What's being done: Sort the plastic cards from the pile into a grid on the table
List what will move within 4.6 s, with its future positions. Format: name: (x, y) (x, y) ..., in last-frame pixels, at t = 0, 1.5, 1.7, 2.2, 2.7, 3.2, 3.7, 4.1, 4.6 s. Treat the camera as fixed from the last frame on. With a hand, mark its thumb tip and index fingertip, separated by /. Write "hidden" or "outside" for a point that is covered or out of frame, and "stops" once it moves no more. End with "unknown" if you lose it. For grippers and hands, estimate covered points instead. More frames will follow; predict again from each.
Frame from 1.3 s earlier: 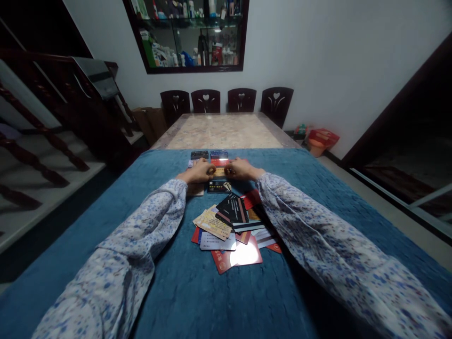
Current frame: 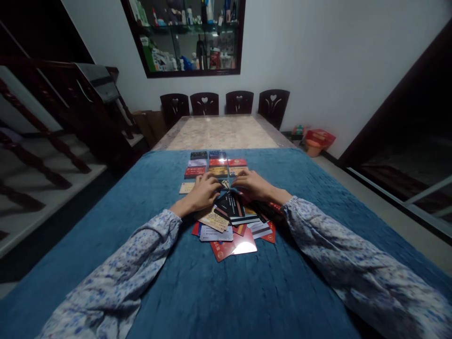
black card with light lettering: (236, 207) (236, 207) (235, 208) (236, 208) (236, 208) (234, 202) (232, 196) stops
left hand: (218, 193)/(223, 189) (240, 225)/(231, 216) (240, 225)/(232, 216) (237, 225)/(229, 222) (230, 217)/(226, 224) (223, 205)/(224, 212) (219, 200)/(228, 197) (218, 203)/(230, 196) (215, 198)/(225, 191)
right hand: (237, 189)/(230, 188) (247, 209)/(239, 207) (247, 213)/(232, 203) (249, 216)/(237, 211) (247, 215)/(242, 214) (245, 204)/(235, 205) (243, 198)/(236, 196) (243, 199)/(236, 192) (240, 201)/(235, 190)

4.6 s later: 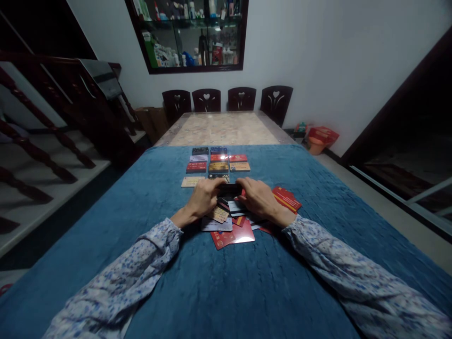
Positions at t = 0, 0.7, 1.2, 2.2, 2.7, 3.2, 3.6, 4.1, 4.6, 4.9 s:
black card with light lettering: (230, 190) (231, 187) (230, 185) (203, 152) (199, 147) stops
left hand: (215, 192)/(225, 185) (217, 192)/(226, 182) (215, 193)/(226, 178) (195, 162)/(201, 155) (193, 155)/(197, 152) (194, 155)/(198, 151) (194, 156)/(197, 152) (194, 156)/(198, 155) (193, 156)/(199, 154) (192, 154)/(197, 151)
right hand: (240, 195)/(235, 184) (241, 191)/(237, 182) (240, 191)/(237, 181) (215, 161)/(214, 155) (208, 153)/(206, 148) (208, 154)/(205, 150) (208, 154)/(204, 150) (208, 155)/(205, 151) (208, 155)/(205, 150) (209, 153)/(206, 147)

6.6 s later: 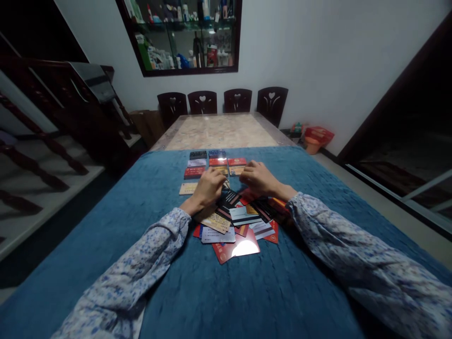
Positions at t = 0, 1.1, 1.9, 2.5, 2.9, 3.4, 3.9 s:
red plastic card: (248, 195) (253, 197) (255, 194) (254, 192) (254, 188) (255, 190) (249, 191)
left hand: (223, 181)/(227, 183) (254, 205)/(247, 205) (252, 197)/(248, 204) (240, 194)/(250, 195) (241, 192)/(250, 192) (242, 188)/(249, 184) (241, 190)/(245, 191)
right hand: (241, 179)/(241, 182) (258, 201)/(252, 199) (261, 195)/(256, 197) (263, 193)/(259, 194) (263, 186)/(259, 187) (255, 186)/(251, 185) (248, 191)/(246, 187)

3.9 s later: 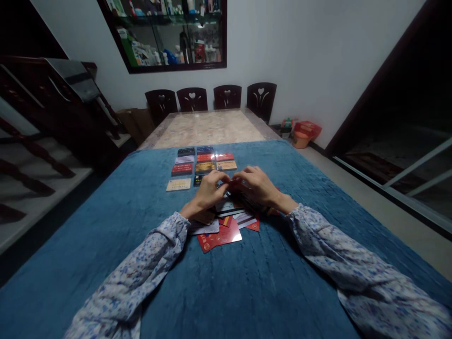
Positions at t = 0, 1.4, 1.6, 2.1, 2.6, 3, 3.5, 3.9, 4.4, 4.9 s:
red plastic card: (234, 185) (225, 188) (225, 188) (227, 184) (228, 183) (229, 174) (227, 159) (226, 153) stops
left hand: (226, 184)/(229, 184) (216, 193)/(222, 183) (216, 191)/(222, 183) (217, 190)/(222, 179) (219, 189)/(222, 178) (218, 183)/(224, 170) (218, 167)/(222, 161) (219, 160)/(221, 156) (218, 160)/(219, 159) (217, 163)/(218, 162)
right hand: (233, 185)/(232, 181) (237, 187)/(233, 182) (236, 186)/(233, 181) (236, 188)/(233, 179) (238, 188)/(233, 177) (239, 182)/(235, 168) (237, 166)/(232, 157) (234, 159)/(231, 155) stops

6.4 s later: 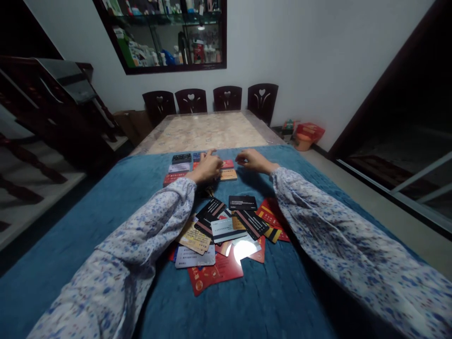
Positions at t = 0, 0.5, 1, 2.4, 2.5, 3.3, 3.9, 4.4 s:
left hand: (218, 170)/(221, 172) (217, 177)/(223, 182) (224, 194)/(231, 194) (238, 209)/(235, 207) (237, 207)/(234, 208) (229, 201)/(234, 202) (226, 199)/(233, 201) (226, 197)/(232, 201)
right hand: (240, 162)/(235, 163) (248, 168)/(245, 170) (256, 183)/(253, 187) (248, 208)/(246, 205) (248, 207)/(247, 205) (255, 199)/(249, 200) (257, 199)/(252, 201) (253, 189)/(250, 188)

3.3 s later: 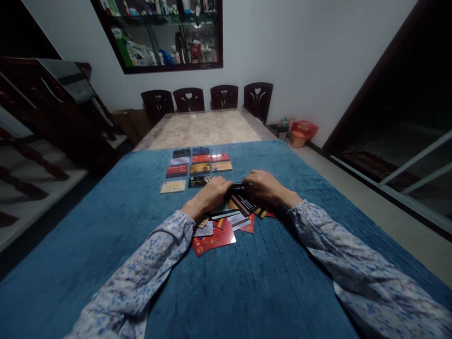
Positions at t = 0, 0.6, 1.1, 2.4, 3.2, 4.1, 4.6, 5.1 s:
black card with white text: (239, 186) (237, 186) (235, 184) (236, 184) (235, 184) (234, 180) (234, 179) (229, 180)
left hand: (225, 189)/(229, 190) (222, 187)/(228, 189) (223, 186)/(227, 189) (226, 186)/(229, 186) (222, 189)/(230, 184) (222, 189)/(228, 175) (222, 189)/(227, 173) (217, 190)/(224, 177)
right hand: (247, 186)/(243, 188) (249, 186)/(245, 189) (246, 177)/(243, 177) (247, 182)/(241, 181) (247, 182)/(240, 178) (246, 186)/(238, 173) (245, 185)/(237, 169) (240, 186)/(231, 172)

